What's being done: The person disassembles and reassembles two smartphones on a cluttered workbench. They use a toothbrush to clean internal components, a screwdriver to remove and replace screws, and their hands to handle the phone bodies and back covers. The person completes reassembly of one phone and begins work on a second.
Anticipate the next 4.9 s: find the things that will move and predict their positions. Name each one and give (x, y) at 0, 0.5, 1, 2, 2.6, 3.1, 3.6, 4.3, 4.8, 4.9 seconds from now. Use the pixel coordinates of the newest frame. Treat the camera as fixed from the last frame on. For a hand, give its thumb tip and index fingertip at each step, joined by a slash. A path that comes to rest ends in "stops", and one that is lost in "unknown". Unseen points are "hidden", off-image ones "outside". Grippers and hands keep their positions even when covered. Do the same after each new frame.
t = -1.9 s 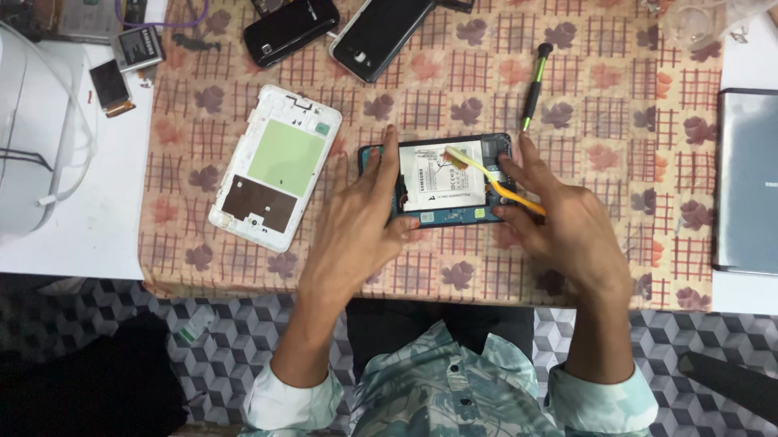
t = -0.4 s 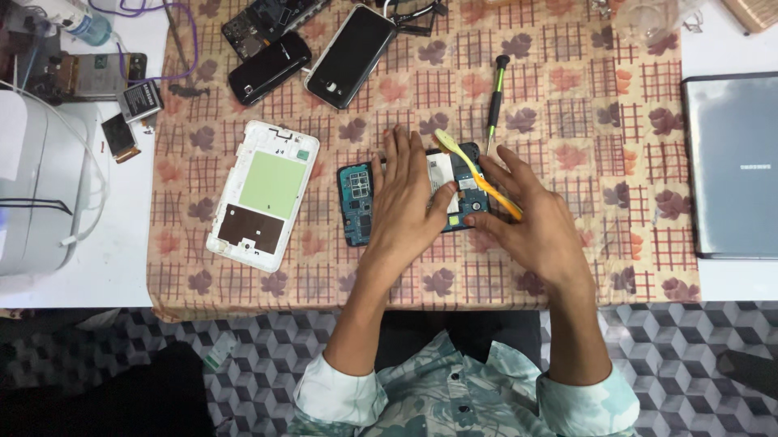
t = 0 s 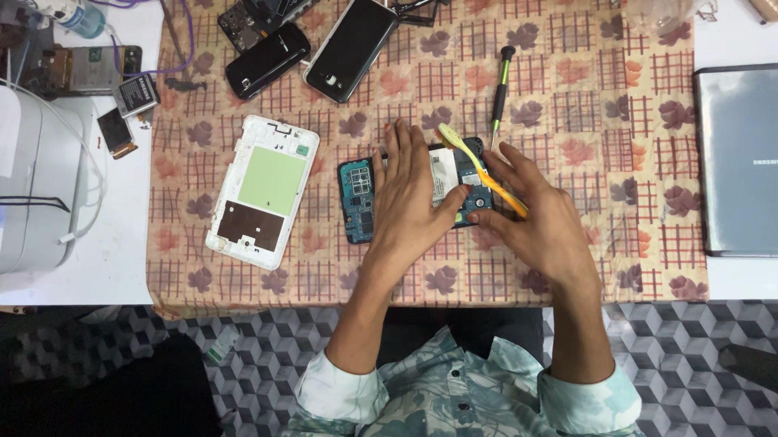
opened phone with blue circuit board and white battery: (413, 192) (415, 191) (412, 196) (415, 195) (414, 194) (414, 193) (415, 195) (413, 198) (414, 222) (414, 222)
yellow and orange toothbrush: (484, 174) (483, 175) (485, 171) (489, 172) (490, 172) (488, 171) (489, 173) (489, 177) (497, 197) (505, 194)
left hand: (464, 188)/(410, 127) (467, 193)/(424, 128) (453, 194)/(450, 130) (465, 188)/(453, 114) (461, 191)/(452, 116) (466, 190)/(450, 112) (461, 193)/(452, 117) (351, 224)/(307, 188) (364, 277)/(327, 231) (366, 281)/(334, 225)
right hand: (471, 218)/(507, 144) (472, 219)/(502, 147) (471, 223)/(498, 152) (473, 222)/(501, 152) (475, 222)/(500, 153) (473, 222)/(500, 152) (474, 223)/(500, 155) (469, 223)/(507, 149) (491, 236)/(495, 186) (491, 236)/(501, 187)

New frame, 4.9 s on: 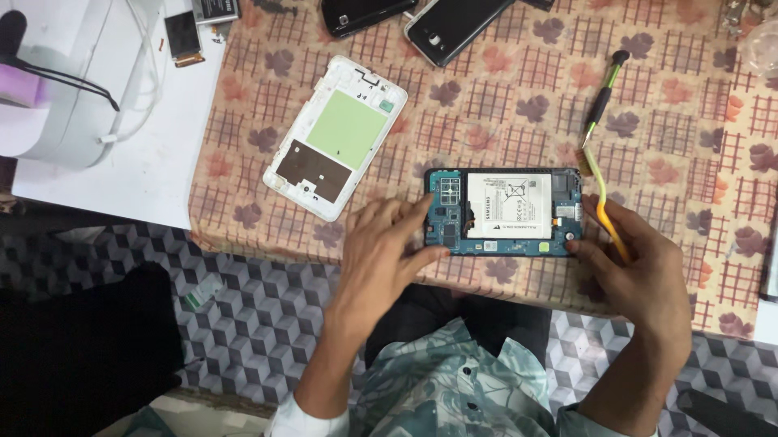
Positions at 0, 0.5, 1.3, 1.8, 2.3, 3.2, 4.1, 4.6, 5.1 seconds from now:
yellow and orange toothbrush: (602, 209) (619, 215) (613, 223) (613, 226) (619, 223) hidden (673, 156) stops
black and green screwdriver: (603, 98) (603, 98) (603, 98) (603, 98) (603, 98) (604, 95) (506, 167) (514, 208) (505, 236)
left hand: (443, 258)/(426, 194) (433, 275)/(437, 171) (426, 257)/(439, 179) (429, 252)/(440, 183) (432, 261)/(442, 179) (443, 255)/(426, 167) (447, 256)/(431, 179) (443, 256)/(435, 177) (432, 247)/(439, 182)
right hand: (573, 247)/(597, 201) (579, 252)/(597, 209) (575, 260)/(597, 212) (582, 255)/(596, 212) (585, 253)/(600, 212) (581, 112)/(605, 119) (480, 172)/(484, 165) (481, 207)/(482, 198) (477, 241)/(484, 240)

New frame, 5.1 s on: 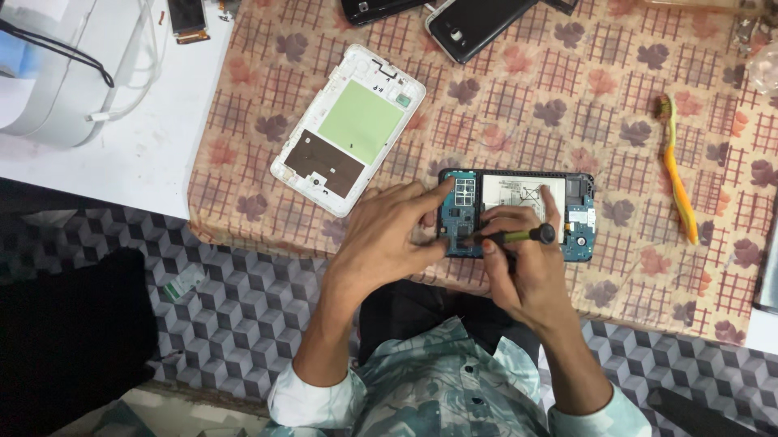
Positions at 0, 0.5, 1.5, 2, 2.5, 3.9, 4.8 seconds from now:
opened phone with blue circuit board and white battery: (517, 215) (516, 215) (513, 207) (526, 197) (519, 209) stops
black and green screwdriver: (513, 235) (543, 263) (662, 263) (644, 201) (705, 232) (681, 179) (681, 179)
left hand: (441, 246)/(450, 179) (444, 247)/(449, 179) (451, 253)/(448, 160) (561, 241)/(573, 196) (599, 249)/(600, 209) (318, 161)/(261, 132) (458, 176)/(462, 174)
right hand: (487, 241)/(496, 241) (512, 252)/(518, 249) (629, 250)/(637, 243) (619, 215)/(630, 210) (662, 228)/(686, 216) (652, 201)/(698, 173) (680, 210)/(705, 200)

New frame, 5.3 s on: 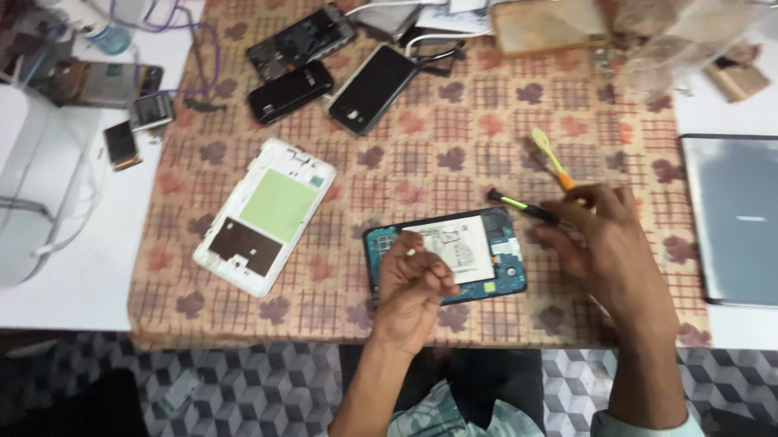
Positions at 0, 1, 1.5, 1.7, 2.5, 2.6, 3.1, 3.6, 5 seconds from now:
black and green screwdriver: (536, 211) (544, 315) (550, 311) (542, 300) (608, 244) (611, 246) (598, 252) (579, 263) (614, 267)
left hand: (434, 274)/(423, 246) (461, 277)/(435, 273) (474, 276)/(442, 276) (475, 283)/(460, 249) (427, 303)/(407, 241) (400, 308)/(397, 239) (359, 301)/(366, 237) (361, 299)/(373, 238) (516, 274)/(519, 244)
right hand: (546, 229)/(553, 205) (522, 313)/(534, 300) (529, 303)/(537, 298) (531, 293)/(539, 286) (593, 246)/(694, 230) (593, 250)/(691, 231) (589, 262)/(670, 241) (571, 264)/(661, 234) (588, 279)/(680, 259)

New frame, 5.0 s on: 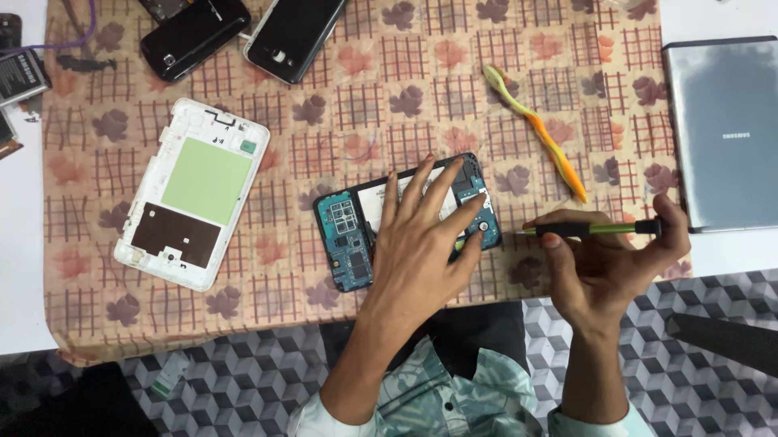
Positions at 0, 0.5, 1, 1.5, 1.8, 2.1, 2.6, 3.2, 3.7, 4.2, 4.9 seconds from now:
black and green screwdriver: (583, 228) (568, 192) (562, 200) (560, 200) (558, 201) (555, 200) (544, 198) (573, 197) (578, 196) (562, 190) (562, 185)
left hand: (476, 237)/(477, 202) (476, 239)/(467, 190) (473, 240)/(471, 201) stops
right hand: (551, 231)/(647, 203) (542, 194)/(627, 164) (537, 201)/(612, 171) (535, 202)/(608, 171) (536, 202)/(607, 168) (534, 200)/(604, 166) (526, 199)/(583, 183) (553, 203)/(628, 175) (553, 200)/(637, 169) (542, 198)/(631, 162) (546, 190)/(625, 164)

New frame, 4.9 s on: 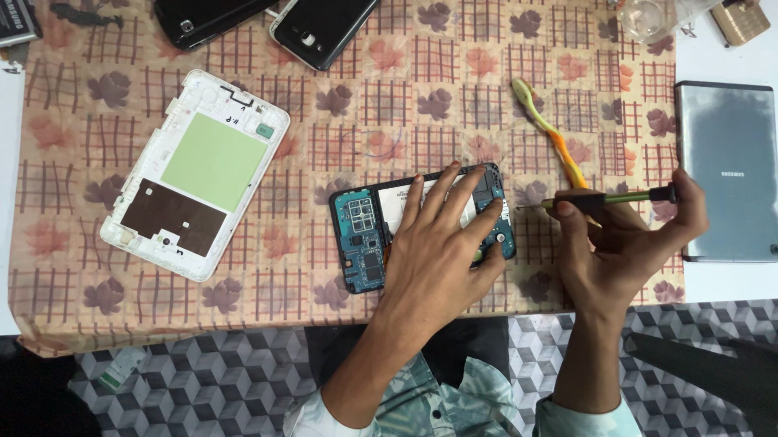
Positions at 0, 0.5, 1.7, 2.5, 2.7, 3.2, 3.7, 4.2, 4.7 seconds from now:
right hand: (574, 203)/(670, 186) (577, 201)/(681, 189) (569, 194)/(654, 179) (566, 200)/(660, 185) stops

